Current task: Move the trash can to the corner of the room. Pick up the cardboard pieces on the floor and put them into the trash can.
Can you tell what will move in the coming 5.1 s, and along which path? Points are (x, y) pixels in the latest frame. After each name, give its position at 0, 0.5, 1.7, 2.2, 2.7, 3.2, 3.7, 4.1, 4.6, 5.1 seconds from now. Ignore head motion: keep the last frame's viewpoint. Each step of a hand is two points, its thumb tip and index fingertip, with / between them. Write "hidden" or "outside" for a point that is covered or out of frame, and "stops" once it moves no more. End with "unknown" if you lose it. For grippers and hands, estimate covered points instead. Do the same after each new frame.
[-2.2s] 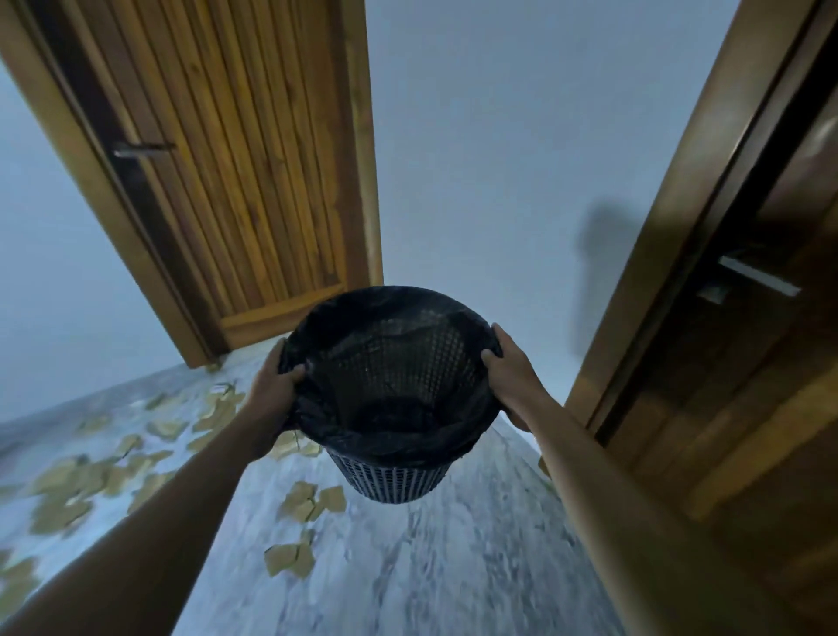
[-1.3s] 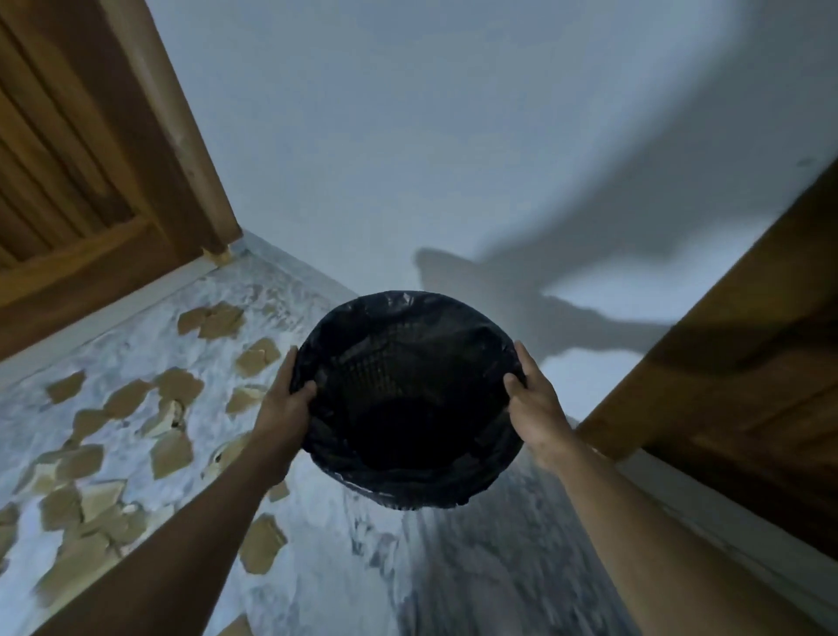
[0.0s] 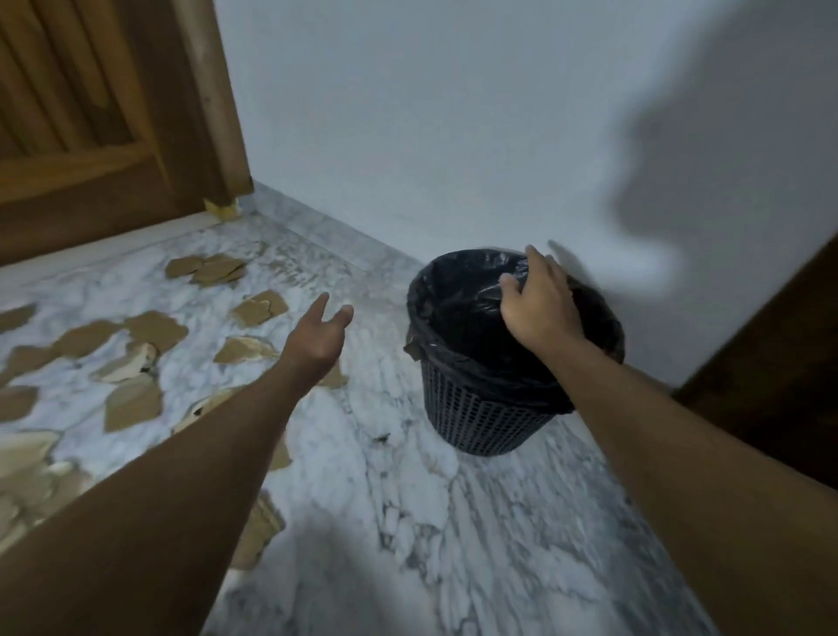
bunch of torn cardboard pieces: hidden (208, 421) (112, 503) (100, 510) (91, 490) (198, 349) (478, 257) (535, 369) hidden hidden
left hand: (348, 302)/(326, 293) (152, 485)/(97, 454) (83, 504)/outside (77, 526)/(11, 554) (65, 504)/(58, 501) (175, 371)/(168, 352) (460, 264)/(435, 247) (454, 284)/(445, 264) (153, 563)/(89, 551) outside
right hand: (508, 273)/(532, 247) (289, 354)/(316, 321) (129, 474)/(157, 412) (116, 501)/(169, 443) (136, 487)/(173, 423) (213, 363)/(268, 289) (512, 250)/(543, 224) (550, 294)/(555, 273) (276, 426)/(299, 379) outside/(147, 555)

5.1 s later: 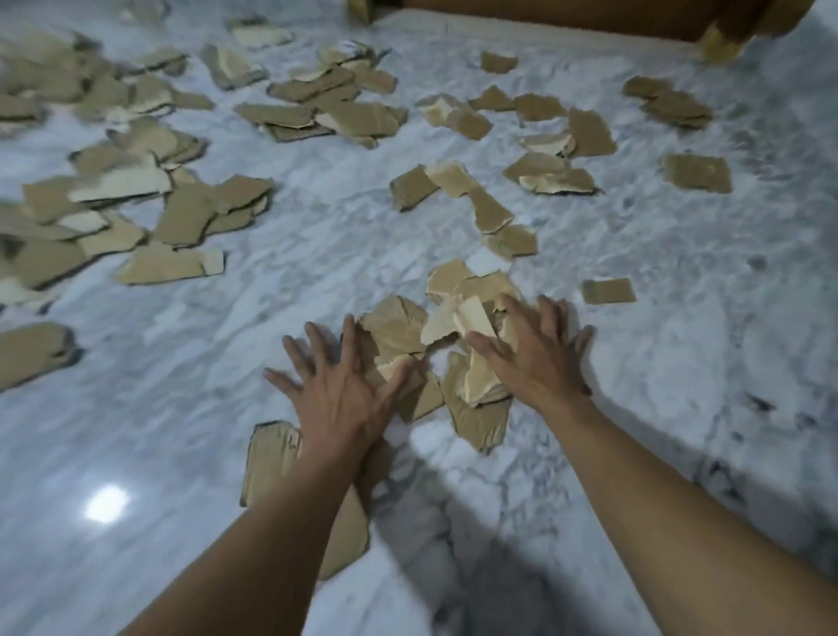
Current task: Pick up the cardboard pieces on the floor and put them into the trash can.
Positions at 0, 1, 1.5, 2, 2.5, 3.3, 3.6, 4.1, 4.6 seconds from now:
bunch of torn cardboard pieces: (432, 354) (429, 346) (428, 358) (410, 374) (405, 376) (383, 399) (390, 399) (391, 396) (389, 416)
left hand: (410, 357)/(344, 314) (433, 328)/(363, 300) (410, 313)/(387, 290) (459, 459)/(399, 348) (385, 362)/(325, 338) (368, 375)/(316, 339) (426, 450)/(346, 372) (411, 433)/(312, 386) (408, 436)/(355, 376)
right hand: (471, 332)/(502, 293) (475, 275)/(488, 248) (453, 340)/(497, 285) (389, 322)/(404, 272) (408, 338)/(462, 299) (393, 354)/(425, 314) (384, 329)/(378, 288) (398, 357)/(463, 311) (394, 364)/(433, 353)

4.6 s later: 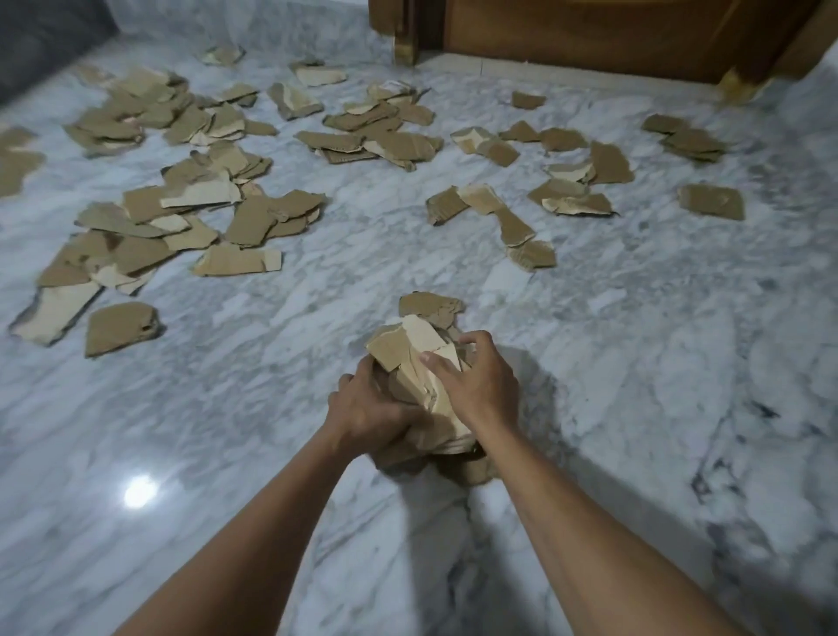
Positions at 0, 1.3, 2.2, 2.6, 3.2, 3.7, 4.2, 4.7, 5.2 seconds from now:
bunch of torn cardboard pieces: (422, 387) outside hidden hidden hidden hidden hidden hidden hidden
bunch of torn cardboard pieces: (526, 219) (526, 219) (526, 219) (526, 219) (529, 213) (543, 196) (554, 190) (535, 211) (529, 248)
left hand: (435, 410)/(389, 362) outside (510, 470)/(463, 365) (493, 329)/(444, 257) (533, 227)/(512, 185) (552, 200)/(516, 174) (551, 196)/(538, 176) (536, 190)/(499, 173) (525, 228)/(488, 229)
right hand: (425, 351)/(459, 345) outside (571, 312)/(600, 291) (507, 291)/(550, 267) (548, 188)/(579, 169) (581, 141)/(596, 141) (657, 159)/(692, 159) (548, 186)/(547, 182) (531, 236)/(570, 200)

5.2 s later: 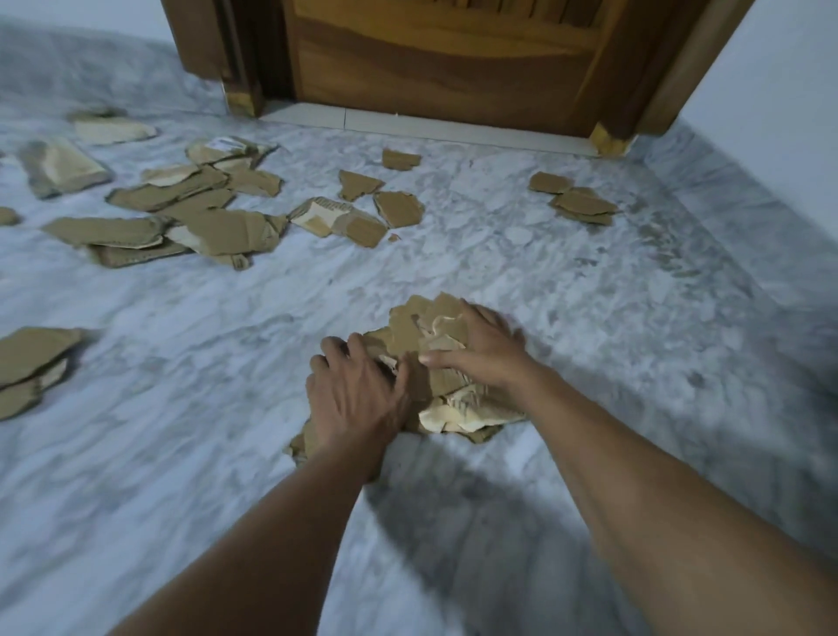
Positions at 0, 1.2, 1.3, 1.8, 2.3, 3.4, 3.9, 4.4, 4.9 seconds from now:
bunch of torn cardboard pieces: (419, 370) outside outside outside hidden hidden hidden hidden hidden
left hand: (407, 353)/(358, 351) outside unknown
right hand: (419, 358)/(463, 294) outside unknown

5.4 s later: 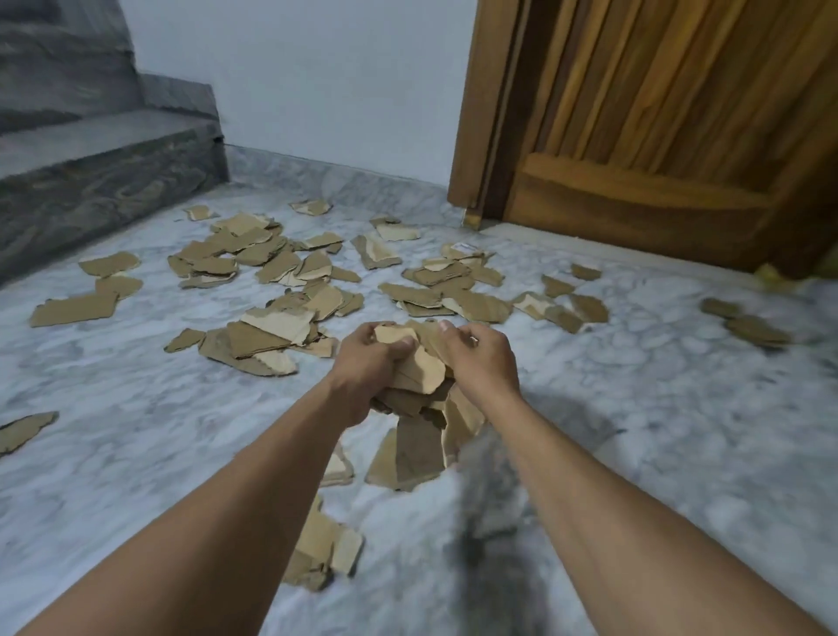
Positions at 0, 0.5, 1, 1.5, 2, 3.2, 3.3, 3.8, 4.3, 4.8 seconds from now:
bunch of torn cardboard pieces: (422, 387) outside outside (810, 520) (810, 520) (810, 520) (810, 520) (810, 520) hidden hidden
small stack of brown cardboard scraps: (749, 325) (749, 325) (749, 325) (749, 325) (749, 325) (749, 325) (749, 325) (749, 325) (725, 308) (632, 280)
small cluster of cardboard scraps: (570, 304) (570, 304) (570, 304) (570, 304) (570, 304) (570, 304) (570, 304) (570, 304) (575, 296) (582, 291)
left hand: (412, 338)/(399, 331) outside outside outside outside (819, 259)/(782, 255) (758, 252)/(728, 249) (630, 311)/(599, 273) (608, 306)/(589, 294) (609, 296)/(585, 269)
right hand: (444, 317)/(449, 347) outside outside unknown

